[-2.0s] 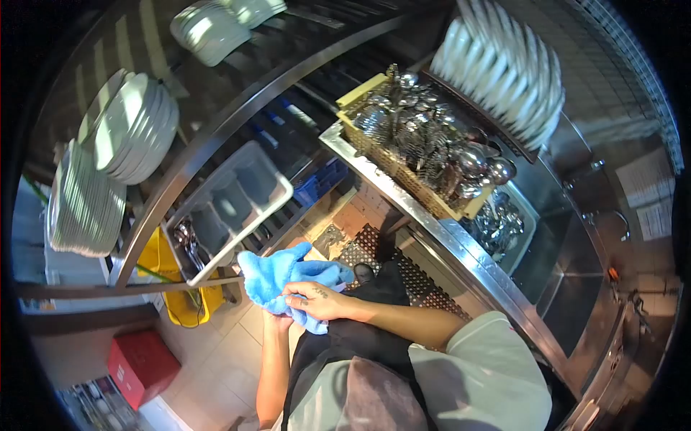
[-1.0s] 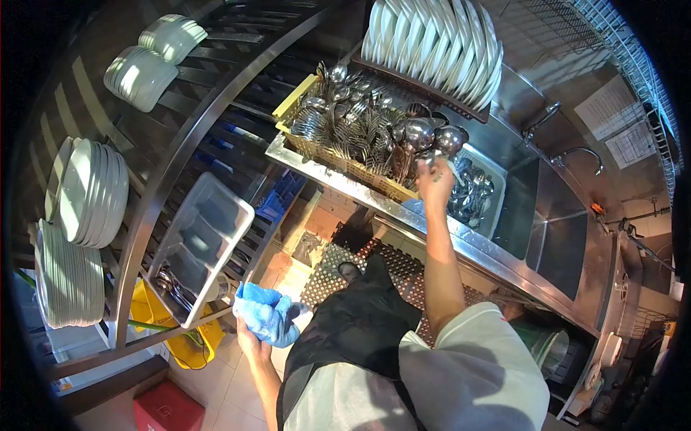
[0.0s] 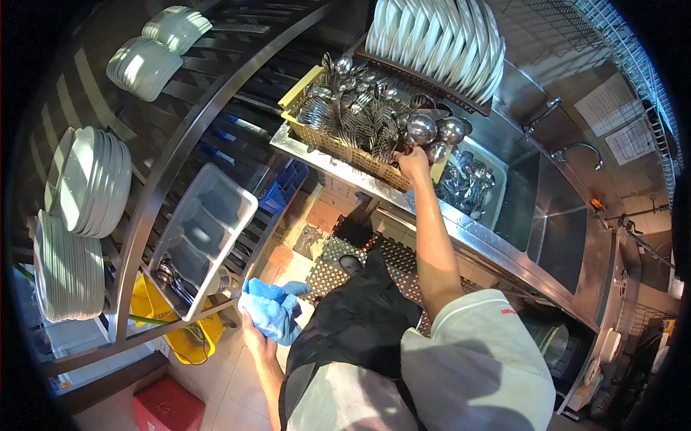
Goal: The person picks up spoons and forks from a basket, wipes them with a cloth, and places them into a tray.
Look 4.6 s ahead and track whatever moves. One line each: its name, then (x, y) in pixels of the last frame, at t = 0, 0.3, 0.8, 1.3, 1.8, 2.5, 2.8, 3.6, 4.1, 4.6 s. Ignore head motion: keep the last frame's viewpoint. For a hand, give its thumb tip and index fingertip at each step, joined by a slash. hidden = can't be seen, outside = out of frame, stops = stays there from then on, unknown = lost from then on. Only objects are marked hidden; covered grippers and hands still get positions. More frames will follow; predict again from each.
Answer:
blue cloth: (272, 308) (272, 307) (273, 304) (271, 307) (272, 302) (276, 301) (275, 299) (277, 298) (260, 298) (233, 297)
bunch of steel spoons: hidden hidden (409, 126) (409, 136) (410, 136) (418, 135) (413, 132) (430, 137) (414, 178) (284, 248)
right hand: (394, 154)/(404, 154) (396, 154)/(403, 154) (406, 126)/(402, 139) (396, 141)/(398, 148) (407, 117)/(404, 136) (409, 121)/(408, 126) (406, 135)/(398, 144) (433, 97)/(420, 110) (417, 141)/(397, 159) (254, 246)/(253, 232)

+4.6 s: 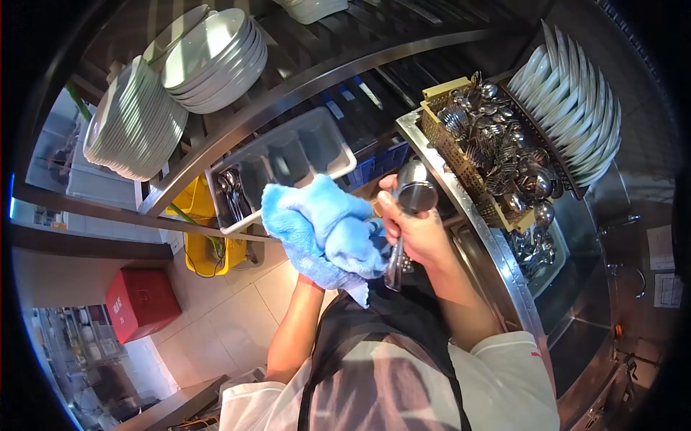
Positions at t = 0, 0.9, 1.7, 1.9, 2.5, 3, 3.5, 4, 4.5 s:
blue cloth: (326, 234) (356, 255) (342, 254) (351, 252) (347, 256) (348, 271) (314, 263) (351, 225) (373, 211)
bunch of steel spoons: (407, 215) (365, 202) (357, 200) (360, 202) (378, 207) (343, 215) (292, 212) (309, 184) (325, 171)
left hand: (363, 213)/(363, 195) (356, 239)/(360, 230) (346, 250)/(352, 252) (362, 261)/(361, 262) (332, 251)/(346, 245) (341, 273)/(345, 261) (301, 258)/(305, 255) (330, 223)/(333, 221) (347, 210)/(351, 210)
right hand: (384, 198)/(384, 186) (365, 187)/(366, 190) (363, 198)/(369, 179) (366, 193)/(374, 174) (389, 176)/(382, 174) (352, 196)/(339, 195) (508, 115)/(498, 98) (486, 91)/(486, 87) (485, 96)/(478, 90)

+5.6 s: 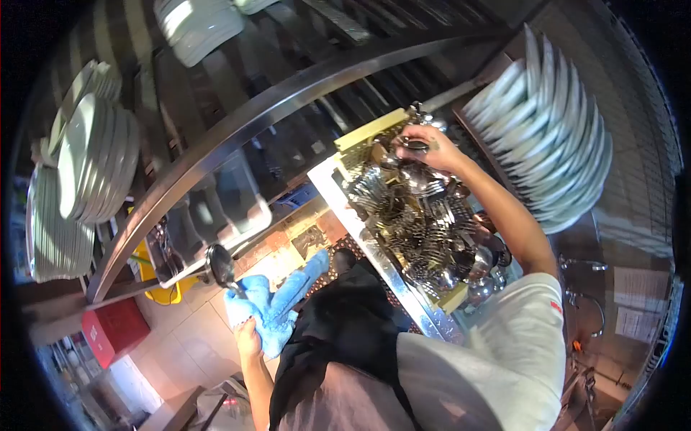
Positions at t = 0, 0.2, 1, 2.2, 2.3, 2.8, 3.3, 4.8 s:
blue cloth: (270, 308) (263, 308) (176, 368) (178, 309) (179, 307) (184, 312) (179, 312) (177, 307)
bunch of steel spoons: (225, 272) (218, 266) (111, 393) (165, 309) (162, 315) (162, 310) (163, 297) (158, 300)
left hand: (253, 314)/(258, 312) (248, 317)/(259, 315) (141, 398)/(135, 387) (177, 337)/(181, 334) (176, 335)/(180, 334) (176, 320)/(181, 315) (172, 313)/(179, 314) (171, 315)/(177, 314)
right hand: (401, 154)/(402, 145) (417, 171)/(392, 136) (231, 302)/(225, 307) (173, 283)/(172, 274) (173, 277)/(171, 268) (178, 308)/(178, 303) (166, 294)/(166, 296) (164, 290)/(165, 293)

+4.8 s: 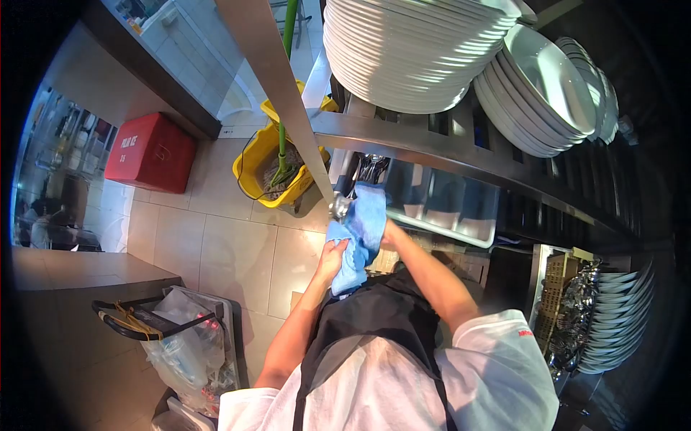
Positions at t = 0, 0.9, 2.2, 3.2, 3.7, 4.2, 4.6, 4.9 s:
blue cloth: (358, 237) (354, 232) (352, 225) (359, 220) (344, 239) (347, 263) (407, 281) (458, 293)
bunch of steel spoons: (340, 209) (335, 212) (327, 201) hidden hidden hidden hidden hidden
left hand: (344, 237)/(349, 242) (338, 241)/(344, 245) (344, 233)/(344, 235) (348, 229)/(345, 234) (303, 244)/(315, 237) (298, 242)/(320, 235) (396, 266)/(404, 261) (456, 279)/(455, 271)
right hand: (360, 208)/(352, 210) (353, 190)/(346, 194) (351, 208)/(349, 208) (363, 196)/(354, 200) (365, 203)/(358, 203) (417, 277)/(420, 266) (589, 318)/(595, 311) (586, 309)/(600, 286)

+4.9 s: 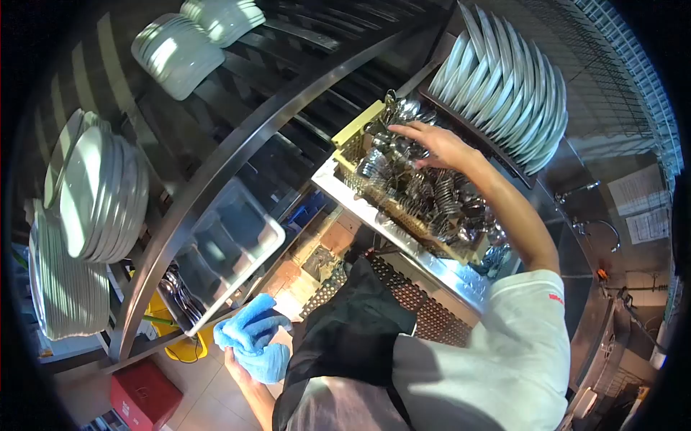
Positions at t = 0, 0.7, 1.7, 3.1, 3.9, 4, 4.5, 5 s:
blue cloth: (255, 338) (299, 297) (274, 303) (269, 309) hidden hidden hidden hidden
bunch of steel spoons: hidden (398, 146) (391, 142) (250, 291) hidden hidden hidden hidden
left hand: (227, 345)/(238, 327) (251, 317)/(261, 301) (244, 332)/(252, 305) (253, 299)/(260, 278) unknown
right hand: (422, 161)/(396, 128) (416, 144)/(393, 136) (411, 145)/(398, 143) (226, 275)/(229, 273) (376, 135)/(368, 126) (386, 142)/(378, 129) (381, 123)/(387, 120) (383, 120)/(387, 104)

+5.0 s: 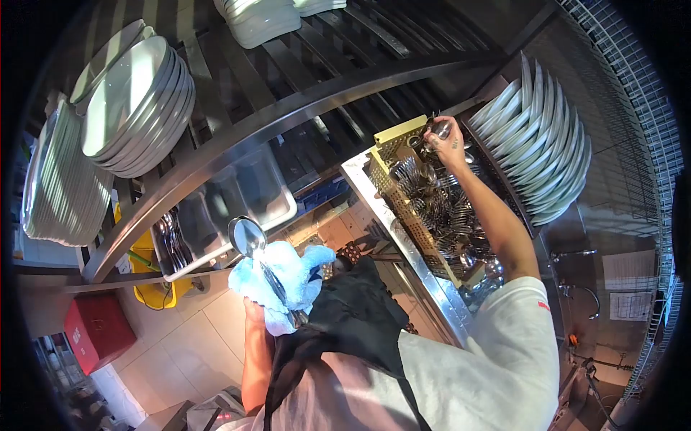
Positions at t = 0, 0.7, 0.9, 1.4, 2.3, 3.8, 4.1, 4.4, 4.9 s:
blue cloth: hidden (277, 279) (282, 289) (276, 303) (278, 288) (272, 294) (275, 290) (268, 301) hidden
bunch of steel spoons: hidden (264, 260) (275, 260) (257, 260) (256, 264) (247, 268) (261, 266) (244, 257) hidden
small bunch of steel spoons: (438, 130) (402, 176) (288, 266) (261, 257) hidden hidden hidden hidden hidden
steel spoon: hidden hidden hidden hidden hidden (444, 126) (321, 252) (246, 263) hidden
right hand: (428, 133)/(435, 121) (424, 125)/(423, 99) (273, 229)/(278, 220) (268, 265)/(267, 223) (453, 94)/(443, 90) (455, 125)/(448, 111) (330, 185)/(328, 184) (243, 256)/(245, 248) (474, 152)/(485, 150)

